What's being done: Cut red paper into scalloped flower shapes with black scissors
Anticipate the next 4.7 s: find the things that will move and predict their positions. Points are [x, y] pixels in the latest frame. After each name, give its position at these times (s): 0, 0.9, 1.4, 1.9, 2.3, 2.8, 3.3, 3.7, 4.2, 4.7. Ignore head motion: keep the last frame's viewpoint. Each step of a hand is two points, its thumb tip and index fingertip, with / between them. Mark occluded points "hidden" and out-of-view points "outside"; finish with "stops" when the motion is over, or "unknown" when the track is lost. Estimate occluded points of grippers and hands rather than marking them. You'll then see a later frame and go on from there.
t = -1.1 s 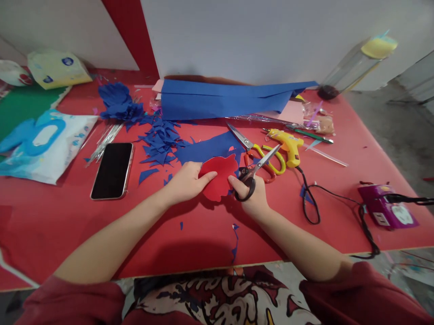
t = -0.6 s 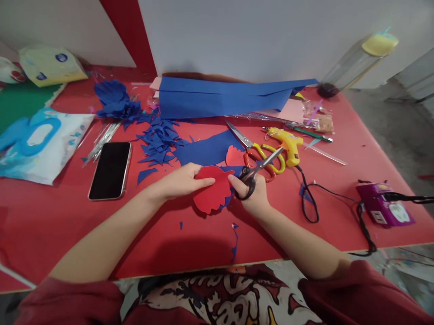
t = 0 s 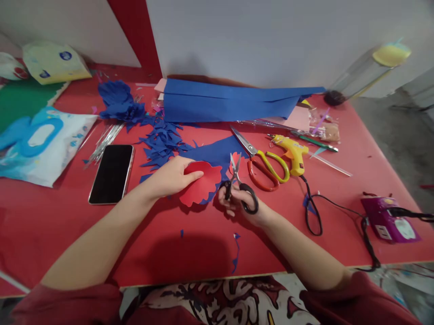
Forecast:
red scalloped paper stacked on blue paper: [199, 183] [190, 182] [191, 181] [191, 184] stops
black-handled scissors: [235, 183] [225, 191] stops
right hand: [229, 192]/[222, 200] [228, 197]/[226, 219] [229, 197]/[230, 219] [235, 199]/[227, 218] [234, 197]/[227, 214] [232, 199]/[229, 216] stops

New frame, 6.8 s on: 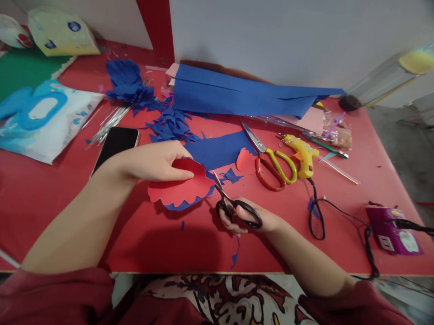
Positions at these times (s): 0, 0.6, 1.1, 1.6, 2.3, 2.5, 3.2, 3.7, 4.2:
red scalloped paper stacked on blue paper: hidden [181, 190] [177, 192] [177, 194] [176, 195] [176, 196] [174, 196] [177, 198] [177, 199]
black-handled scissors: [226, 199] [225, 201] [224, 205] [222, 207] stops
right hand: [237, 210]/[233, 227] [236, 213]/[233, 227] [234, 216]/[238, 229] [233, 224]/[237, 230] [231, 224]/[237, 231] stops

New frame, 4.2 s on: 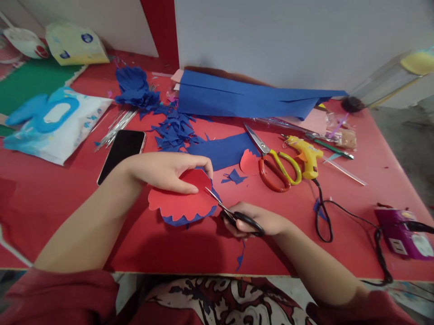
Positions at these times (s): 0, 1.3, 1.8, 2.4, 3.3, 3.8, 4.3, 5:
red scalloped paper stacked on blue paper: [183, 198] [187, 200] [189, 200] [189, 199] [201, 196] [205, 192] [202, 195] [200, 197]
black-handled scissors: [226, 209] [230, 211] [231, 210] [231, 208] [240, 204] [242, 200] [242, 201] [239, 203]
left hand: [196, 189]/[207, 182] [199, 190]/[216, 186] [201, 190]/[218, 184] [201, 189]/[220, 181] [210, 184]/[230, 170] [215, 181]/[221, 166] [211, 184]/[220, 196] [209, 187]/[223, 197]
right hand: [236, 225]/[241, 234] [245, 226]/[240, 238] [244, 222]/[239, 236] [243, 222]/[242, 234] [254, 211]/[238, 234] [255, 202]/[238, 227] [256, 204]/[241, 231] [252, 206]/[240, 231]

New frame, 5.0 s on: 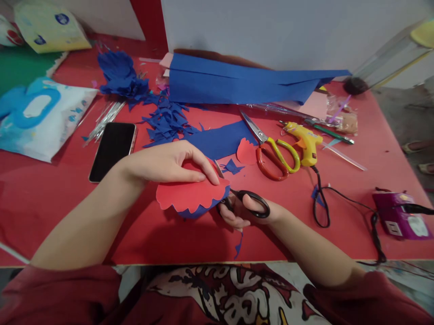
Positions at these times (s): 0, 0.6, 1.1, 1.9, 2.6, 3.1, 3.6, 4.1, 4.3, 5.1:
red scalloped paper stacked on blue paper: [193, 189] [201, 187] [208, 185] [209, 182] [202, 187] [200, 189] [197, 191] [197, 193] [198, 193] [194, 194]
black-handled scissors: [235, 193] [240, 190] [243, 187] [242, 185] [238, 189] [237, 189] [235, 191] stops
left hand: [203, 178]/[218, 188] [209, 176]/[226, 185] [214, 172]/[230, 177] [217, 169]/[229, 174] [211, 174]/[224, 180] [209, 175]/[221, 183] [206, 177]/[219, 186] [206, 180]/[221, 189] [207, 179]/[221, 188] [204, 182]/[218, 193]
right hand: [247, 196]/[236, 221] [253, 190]/[236, 219] [256, 185]/[236, 213] [252, 185]/[237, 210] [249, 192]/[232, 215] [247, 196]/[233, 216] [247, 199]/[235, 219] [248, 197]/[233, 220] [247, 196]/[232, 219] [242, 200]/[238, 219]

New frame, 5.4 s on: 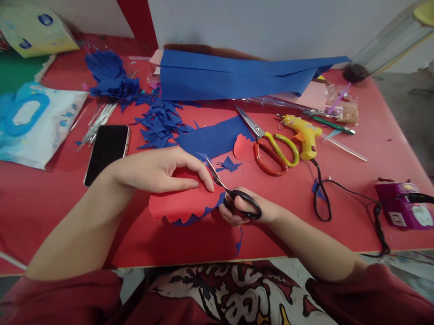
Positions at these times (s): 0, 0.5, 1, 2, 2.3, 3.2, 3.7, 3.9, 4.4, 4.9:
red scalloped paper stacked on blue paper: [187, 195] [185, 199] [183, 198] [186, 190] [204, 180] [222, 173] [219, 187] [217, 188] [217, 190] [213, 186]
black-handled scissors: [228, 191] [228, 193] [226, 193] [243, 168] [252, 165] [259, 159] [250, 166] [247, 170] [254, 165] [252, 163]
left hand: [198, 184]/[212, 194] [195, 188]/[215, 198] [194, 189]/[214, 199] [195, 178]/[215, 185] [209, 164]/[226, 162] [212, 161]/[209, 153] [225, 175]/[219, 171] [223, 174]/[215, 175] [223, 178]/[216, 177] [219, 174]/[217, 176]
right hand: [237, 200]/[235, 218] [235, 203]/[237, 222] [234, 203]/[233, 221] [255, 159]/[233, 194] [234, 177]/[234, 188] [237, 166]/[249, 172] [229, 178]/[238, 179] [226, 181]/[238, 183] [231, 174]/[233, 170] [227, 171]/[232, 173]

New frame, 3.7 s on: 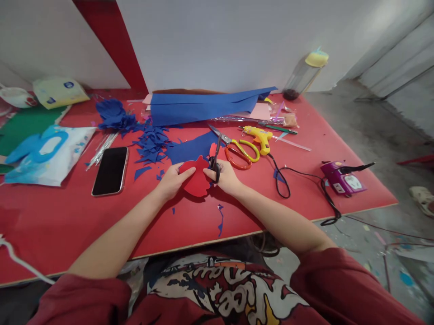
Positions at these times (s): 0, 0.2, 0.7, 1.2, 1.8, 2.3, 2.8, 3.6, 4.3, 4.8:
red scalloped paper stacked on blue paper: [197, 179] [195, 179] [196, 181] [194, 180] [193, 180] [193, 182] [190, 182] [185, 149] [180, 150] [179, 150]
black-handled scissors: [216, 161] [214, 163] [219, 160] [219, 159] [218, 162] [216, 161] [216, 162] [215, 160] [211, 161] [206, 163]
left hand: [198, 168]/[197, 169] [198, 168]/[195, 172] [197, 170]/[196, 174] [195, 169]/[197, 173] [195, 171]/[196, 174] [195, 171]/[197, 175] [192, 170]/[194, 172] [187, 133]/[187, 137] [183, 134]/[183, 138] [181, 134]/[184, 139]
right hand: [202, 170]/[211, 172] [200, 172]/[211, 175] [203, 167]/[207, 166] [202, 167]/[207, 169] [202, 168]/[206, 170] [202, 170]/[205, 171] [201, 169]/[206, 171] [204, 165]/[200, 164] [201, 168]/[204, 170] [203, 170]/[203, 173]

